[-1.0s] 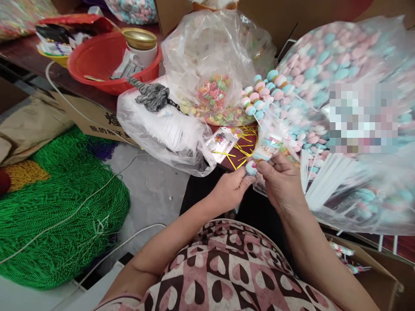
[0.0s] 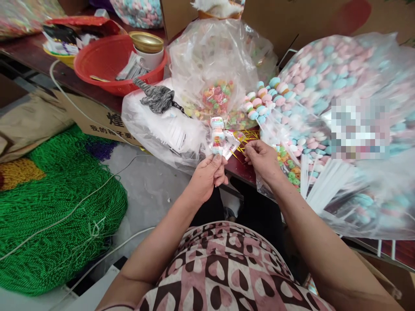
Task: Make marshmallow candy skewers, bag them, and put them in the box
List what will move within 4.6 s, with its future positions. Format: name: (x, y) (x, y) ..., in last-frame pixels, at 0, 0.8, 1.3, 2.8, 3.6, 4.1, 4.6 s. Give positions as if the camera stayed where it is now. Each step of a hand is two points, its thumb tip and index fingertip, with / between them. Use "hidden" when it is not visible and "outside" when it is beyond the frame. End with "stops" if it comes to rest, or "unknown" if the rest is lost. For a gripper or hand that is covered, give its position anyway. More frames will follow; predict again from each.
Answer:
wrapped marshmallow skewer: (218, 136) (245, 141) (275, 165) (273, 169) (237, 174) (268, 184) (324, 215)
gold twist tie: (243, 149) (247, 164) (251, 175) hidden (235, 197) (270, 217) (315, 241)
left hand: (225, 152)/(225, 162) (248, 158)/(243, 172) (261, 178)/(252, 193) (252, 160)/(272, 179) (230, 146)/(254, 163) (271, 193)/(258, 161) unknown
right hand: (247, 146)/(246, 149) (250, 167)/(246, 166) (259, 181)/(249, 169) (279, 157)/(275, 161) (243, 194)/(241, 200) (286, 193)/(281, 198) (328, 246)/(314, 240)

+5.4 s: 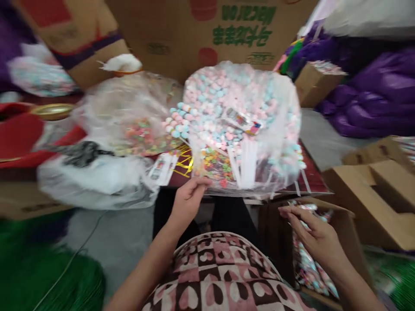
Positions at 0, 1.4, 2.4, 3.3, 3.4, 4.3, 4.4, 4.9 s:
clear printed candy wrapper: hidden (164, 164) (196, 182) (223, 185) (232, 188) (218, 173) (215, 175) (212, 179)
pastel marshmallow skewer: hidden hidden hidden hidden hidden (320, 147) (312, 149) (251, 181)
left hand: (202, 183)/(208, 183) (158, 162)/(161, 164) (186, 177)/(185, 189) (218, 181)/(213, 189) (219, 174)/(214, 187) (205, 168)/(202, 180) (202, 168)/(199, 182) (197, 171)/(198, 184)
right hand: (287, 216)/(280, 211) (211, 203)/(206, 202) (203, 174)/(209, 184) (232, 176)/(235, 193) (265, 176)/(260, 193) (328, 171)/(323, 171) (320, 176)/(317, 175) (277, 193)/(272, 189)

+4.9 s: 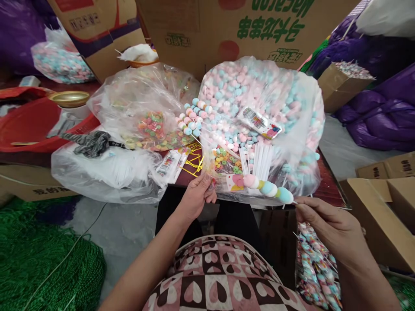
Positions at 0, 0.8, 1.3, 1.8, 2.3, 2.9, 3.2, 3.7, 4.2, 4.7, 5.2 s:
clear printed candy wrapper: (227, 182) (226, 186) (224, 186) (221, 179) (208, 175) (199, 164) (190, 158) (188, 163) (195, 167) (201, 165) (207, 163)
pastel marshmallow skewer: (268, 188) (258, 188) (251, 194) (240, 189) (229, 186) (212, 174) (202, 167) (197, 170) (195, 165) (199, 163) (206, 161)
left hand: (212, 173)/(211, 186) (216, 172)/(211, 184) (214, 174)/(209, 185) (204, 167)/(214, 161) (196, 169)/(212, 160) (211, 164)/(216, 167) (210, 166)/(216, 170) (201, 164)/(205, 170) (202, 168)/(211, 173) (213, 178)/(212, 192) (200, 175)/(210, 174)
right hand: (298, 206)/(292, 201) (287, 208)/(282, 210) (280, 208)/(279, 208) (266, 203)/(263, 203) (252, 203)/(247, 203) (230, 196)/(226, 205) (226, 197)/(220, 197) (219, 198)/(215, 200) (218, 196)/(215, 203) (221, 192)/(216, 193) (223, 193)/(216, 180)

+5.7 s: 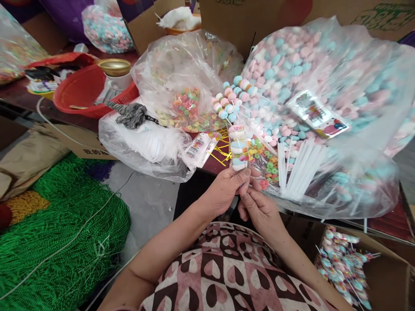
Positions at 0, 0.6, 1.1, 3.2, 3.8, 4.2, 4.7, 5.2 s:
clear printed candy wrapper: (239, 149) (283, 172) (246, 159) (223, 145) (245, 162) (232, 149) (234, 150) (238, 167)
pastel marshmallow skewer: (239, 150) (280, 172) (245, 160) (223, 145) (244, 163) (232, 151) (234, 152) (238, 169)
gold twist tie: hidden hidden hidden (217, 163) (231, 184) (225, 170) (230, 176) hidden
left hand: (253, 168)/(254, 177) (269, 186)/(261, 189) (237, 174)/(234, 182) unknown
right hand: (241, 192)/(241, 209) (259, 171)/(262, 175) (235, 165)/(234, 157) (224, 166)/(222, 169) (231, 183)/(225, 178) (232, 171)/(229, 174) (232, 175)/(231, 180) (246, 164)/(243, 165)

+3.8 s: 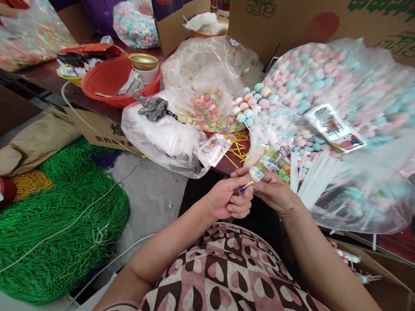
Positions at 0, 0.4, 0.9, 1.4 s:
clear printed candy wrapper: (267, 163) (254, 150) (256, 151) (262, 167)
pastel marshmallow skewer: (266, 164) (254, 152) (256, 153) (262, 169)
gold twist tie: (250, 183) (244, 169) (249, 176) hidden
left hand: (250, 175)/(244, 194) (249, 160)/(243, 179) (253, 169)/(251, 170) (253, 171)/(270, 194)
right hand: (251, 182)/(243, 177) (250, 171)/(247, 174) (252, 174)/(248, 179) (269, 165)/(264, 166)

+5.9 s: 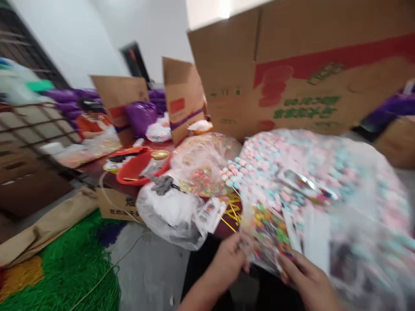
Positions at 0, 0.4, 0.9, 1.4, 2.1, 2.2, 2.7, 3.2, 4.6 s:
clear printed candy wrapper: (265, 253) (278, 258) (273, 248) (272, 242) (275, 250) (274, 248) (275, 248) (277, 254) (281, 260)
pastel marshmallow skewer: hidden hidden (412, 251) outside (348, 277) (342, 275) (335, 283) (357, 277) (297, 235)
left hand: (253, 246)/(251, 252) (267, 245)/(263, 253) (254, 227)/(254, 238) (257, 227)/(254, 234) (256, 230)/(255, 243) (255, 230)/(253, 243) (253, 229)/(251, 242) (254, 232)/(251, 245) (260, 239)/(256, 253)
right hand: (277, 257)/(284, 279) (296, 253)/(295, 270) outside/(413, 276) outside outside outside outside outside/(378, 307) (324, 275)/(317, 278)

